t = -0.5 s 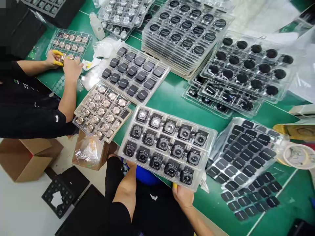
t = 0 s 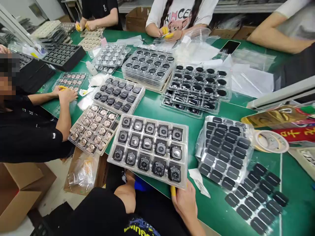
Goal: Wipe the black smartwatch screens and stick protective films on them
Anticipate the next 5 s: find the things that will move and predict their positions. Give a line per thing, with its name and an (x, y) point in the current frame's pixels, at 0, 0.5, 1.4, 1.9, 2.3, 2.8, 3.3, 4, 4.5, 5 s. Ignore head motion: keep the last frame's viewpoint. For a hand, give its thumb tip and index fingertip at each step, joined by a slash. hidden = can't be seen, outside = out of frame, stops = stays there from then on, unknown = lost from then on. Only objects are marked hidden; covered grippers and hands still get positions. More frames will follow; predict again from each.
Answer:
clear plastic tray of black smartwatches: (149, 148) (149, 156) (155, 149) stops
black smartwatch: (174, 173) (166, 157) (174, 167) (179, 184) (157, 200) (174, 194) (174, 200) (167, 190) (171, 193) (163, 189)
sheet of dark protective films: (257, 199) (257, 199) (257, 199) (257, 199) (257, 199) (257, 199) (257, 199) (243, 206) outside outside
right hand: (173, 187)/(172, 173) (171, 178)/(170, 169) (172, 175)/(170, 166) (191, 193)/(185, 178) (159, 207)/(156, 183) (187, 206)/(174, 191) (238, 204)/(256, 198) outside/(238, 222) unknown

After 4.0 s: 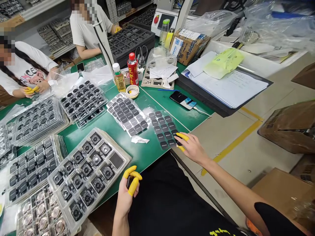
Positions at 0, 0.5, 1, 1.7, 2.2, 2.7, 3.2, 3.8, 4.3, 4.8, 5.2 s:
black smartwatch: (130, 182) (132, 180) (127, 186) (126, 185) (133, 183) (133, 186) (133, 185) (131, 188) (123, 188) (124, 181) (125, 182)
sheet of dark protective films: (165, 129) (179, 81) (168, 96) (170, 98) stops
small white wiping cloth: (140, 140) (140, 140) (140, 140) (140, 140) (140, 140) (140, 140) (140, 140) (140, 140) (141, 150) (121, 182) (123, 187)
left hand: (136, 178)/(135, 168) (138, 174)/(137, 166) (131, 180)/(132, 171) (130, 181)/(133, 171) (125, 176)/(134, 164) (125, 189)/(132, 172) (139, 193)/(136, 172) (135, 194)/(131, 173) (120, 188)/(125, 175) (115, 174)/(124, 172) (109, 174)/(122, 175)
right hand: (180, 144)/(173, 138) (200, 71)/(196, 68) (180, 104)/(173, 104) (157, 138)/(153, 128) (150, 165)/(143, 154) (136, 180)/(133, 183) (155, 141)/(158, 142) (153, 130)/(152, 125) (143, 152)/(139, 151) (130, 188)/(121, 181) (133, 196)/(125, 189)

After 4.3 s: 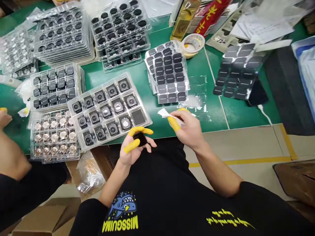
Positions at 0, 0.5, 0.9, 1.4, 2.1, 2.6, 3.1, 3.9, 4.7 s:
black smartwatch: (140, 139) (141, 134) (142, 135) (135, 130) (131, 132) (135, 141) (137, 139) (137, 141) (140, 141)
small white wiping cloth: (167, 115) (138, 134) (138, 139) (133, 131) (154, 137) (152, 136) (135, 142) (151, 145) (143, 144)
left hand: (140, 137)/(144, 130) (132, 124)/(144, 126) (127, 122)/(143, 128) (124, 123)/(137, 123) (134, 136)/(133, 121) (137, 140)/(139, 130) (129, 132)/(139, 132) (132, 141)/(140, 129) (135, 137)/(142, 127)
right hand: (168, 119)/(164, 116) (146, 142)/(137, 133) (146, 149)/(138, 141) (143, 138)/(133, 129) (170, 140)/(155, 136) (167, 139)/(152, 135) (145, 145)/(130, 140) (161, 154)/(148, 146) (142, 143)/(139, 141)

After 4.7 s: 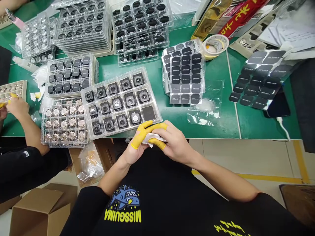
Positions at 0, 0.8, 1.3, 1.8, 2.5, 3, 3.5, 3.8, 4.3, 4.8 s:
black smartwatch: (149, 136) (145, 134) (145, 137) (144, 136) stops
small white wiping cloth: (153, 138) (149, 140) (149, 128) (149, 134) (168, 131) (163, 142) (160, 141) (174, 131) (167, 135) (145, 137)
left hand: (146, 131)/(152, 122) (148, 145)/(150, 129) (151, 150)/(147, 130) (151, 146)/(149, 131) (144, 147)/(141, 126) (147, 145)/(143, 125) (150, 153)/(148, 130) (144, 148)/(143, 127) (145, 147)/(142, 126) (149, 151)/(146, 127)
right hand: (151, 138)/(148, 135) (142, 141)/(139, 136) (144, 132)/(145, 139) (139, 137)/(147, 139) (162, 130)/(163, 128) (155, 143)/(149, 138) (151, 135)/(152, 136) (162, 129)/(162, 125) (173, 145)/(157, 136) (149, 142)/(145, 142)

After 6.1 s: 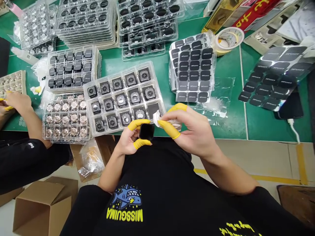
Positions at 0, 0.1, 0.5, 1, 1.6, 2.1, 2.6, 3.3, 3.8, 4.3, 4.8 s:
small white wiping cloth: (158, 119) (149, 122) (155, 134) (155, 128) (170, 115) (166, 134) (152, 126) (146, 123) (144, 128) (159, 119) (144, 124)
right hand: (161, 122)/(157, 123) (156, 125)/(151, 127) (159, 133)/(157, 138) (157, 133)/(154, 134) (169, 118)/(169, 120) (167, 134)/(166, 137) (156, 125)/(152, 127) (150, 123)/(146, 125) (148, 128)/(144, 130) (162, 122)/(160, 125) (149, 126)/(143, 129)

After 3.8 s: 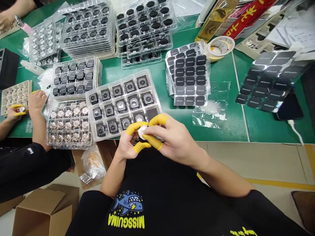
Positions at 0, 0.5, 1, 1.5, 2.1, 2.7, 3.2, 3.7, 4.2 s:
black smartwatch: (143, 135) (144, 136) (146, 137) (139, 137) (144, 139) (145, 137) (145, 140) (149, 135) (147, 132)
small white wiping cloth: (143, 132) (157, 123) (143, 128) (160, 132) (144, 137) (153, 137) (142, 134) (165, 132) (174, 120)
left hand: (149, 151)/(145, 125) (148, 152)/(144, 126) (149, 152)/(146, 127) (143, 150)/(141, 127) (151, 158)/(149, 129) (148, 155)/(147, 128) (154, 159)/(153, 137) (153, 152)/(151, 126) (151, 146)/(146, 124)
right hand: (147, 131)/(143, 133) (160, 126)/(158, 128) (148, 130)/(142, 133) (166, 133)/(161, 138) (149, 138)/(146, 141) (155, 139)/(152, 141) (149, 136)/(144, 137) (167, 134)/(164, 136) (175, 121)/(171, 122)

